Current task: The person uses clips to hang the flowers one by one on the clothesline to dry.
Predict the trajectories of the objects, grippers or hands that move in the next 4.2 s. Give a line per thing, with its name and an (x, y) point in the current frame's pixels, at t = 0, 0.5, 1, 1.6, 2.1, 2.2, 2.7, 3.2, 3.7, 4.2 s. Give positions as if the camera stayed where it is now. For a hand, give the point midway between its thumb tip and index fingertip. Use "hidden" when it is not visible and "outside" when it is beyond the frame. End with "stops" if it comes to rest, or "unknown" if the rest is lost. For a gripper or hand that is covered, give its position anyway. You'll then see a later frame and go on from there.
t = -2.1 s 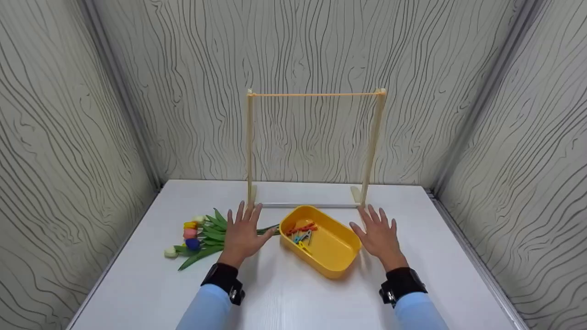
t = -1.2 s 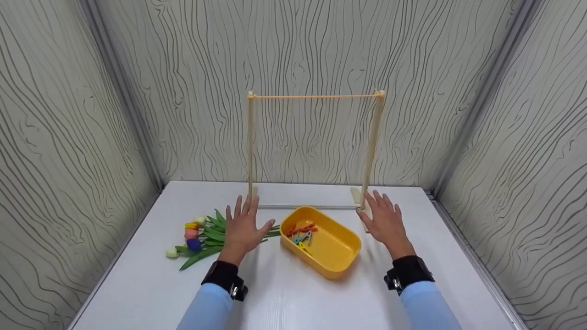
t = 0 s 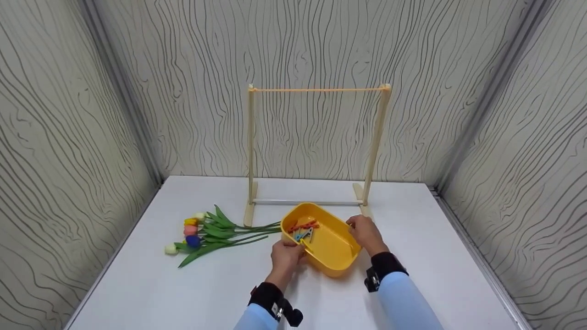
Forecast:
yellow plastic tray: (322, 239) (330, 243) (346, 261) (360, 279) (361, 282) (361, 282) (360, 281) (356, 278) stops
yellow clothes clip: (305, 244) (314, 245) (327, 258) (338, 272) stops
left hand: (308, 253) (311, 250) (323, 256) (334, 268) (336, 269) (336, 269) (336, 270) (331, 265) (279, 241) (249, 243)
right hand: (355, 236) (367, 248) (387, 280) (400, 306) (401, 310) (401, 310) (401, 309) (386, 272) (330, 241) (289, 238)

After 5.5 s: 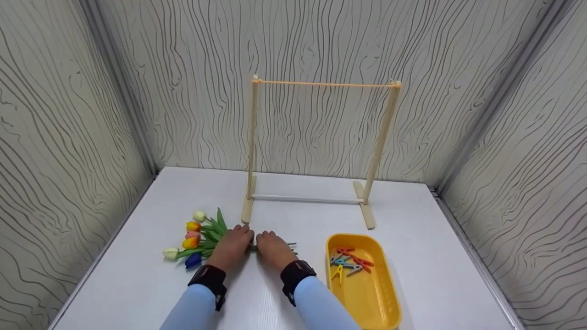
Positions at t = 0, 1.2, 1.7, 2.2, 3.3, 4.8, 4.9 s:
bunch of artificial tulips: (214, 240) (236, 242) (273, 255) (282, 263) (280, 271) stops
left hand: (257, 251) (266, 274) (286, 296) (295, 305) (280, 296) (255, 161) (259, 160)
right hand: (269, 253) (275, 278) (285, 305) (286, 325) (283, 320) (382, 177) (382, 176)

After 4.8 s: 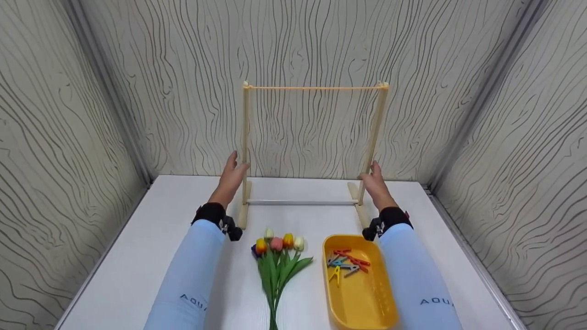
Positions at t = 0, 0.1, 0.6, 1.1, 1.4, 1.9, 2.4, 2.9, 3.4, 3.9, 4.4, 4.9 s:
wooden clothesline rack: (309, 148) (309, 148) (308, 148) (309, 151) (311, 154) (315, 162) (316, 171) stops
left hand: (249, 166) (253, 165) (254, 163) (252, 166) (253, 169) (252, 177) (249, 188) (249, 191) (250, 191) (250, 193) (253, 198) (313, 249)
right hand: (375, 177) (374, 176) (376, 174) (377, 175) (380, 179) (386, 191) (390, 201) (390, 202) (391, 201) (392, 202) (393, 215) (357, 261)

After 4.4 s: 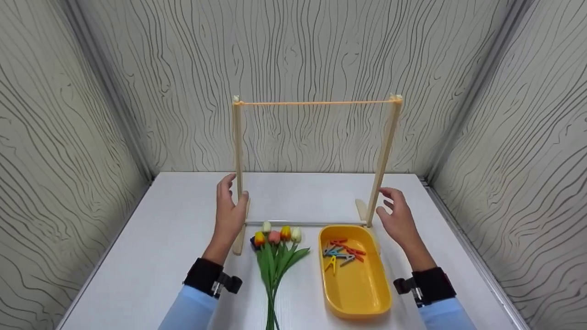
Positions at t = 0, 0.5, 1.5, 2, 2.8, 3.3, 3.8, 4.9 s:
yellow clothes clip: (332, 264) (332, 264) (331, 267) (331, 265) (328, 221) (306, 210) (300, 204) (295, 203)
left hand: (249, 191) (308, 239) (331, 280) (332, 282) (323, 251) (313, 211) (309, 209) (302, 204)
right hand: (386, 205) (352, 250) (337, 275) (337, 272) (331, 228) (313, 219) (308, 216) (303, 214)

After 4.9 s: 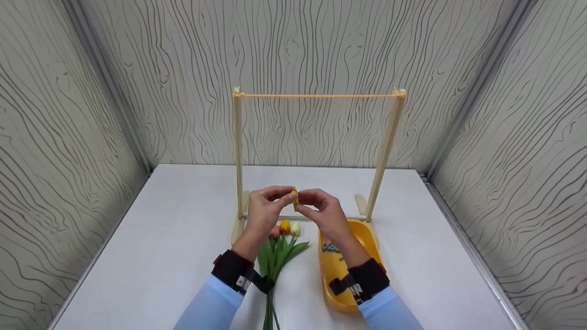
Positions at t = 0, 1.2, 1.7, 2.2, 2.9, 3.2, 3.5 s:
yellow clothes clip: (295, 197) (276, 197) (275, 198) (272, 195) (264, 177) (257, 155) (250, 125)
yellow-orange artificial tulip: hidden (267, 261) (268, 261) (279, 248) (298, 174) (294, 148) (286, 123)
left hand: (303, 198) (282, 197) (280, 198) (277, 195) (267, 176) (260, 154) (252, 125)
right hand: (304, 208) (275, 291) (280, 291) (287, 262) (303, 196) (300, 171) (292, 148)

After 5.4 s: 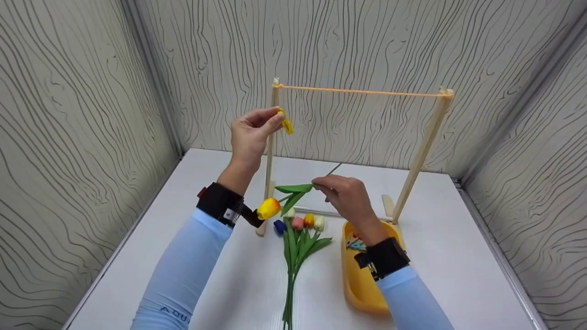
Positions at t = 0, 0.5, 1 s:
yellow clothes clip: (286, 123) (287, 123) (285, 102)
yellow-orange artificial tulip: (303, 190) (321, 183) (318, 156)
left hand: (289, 122) (291, 123) (286, 101)
right hand: (321, 194) (324, 188) (324, 159)

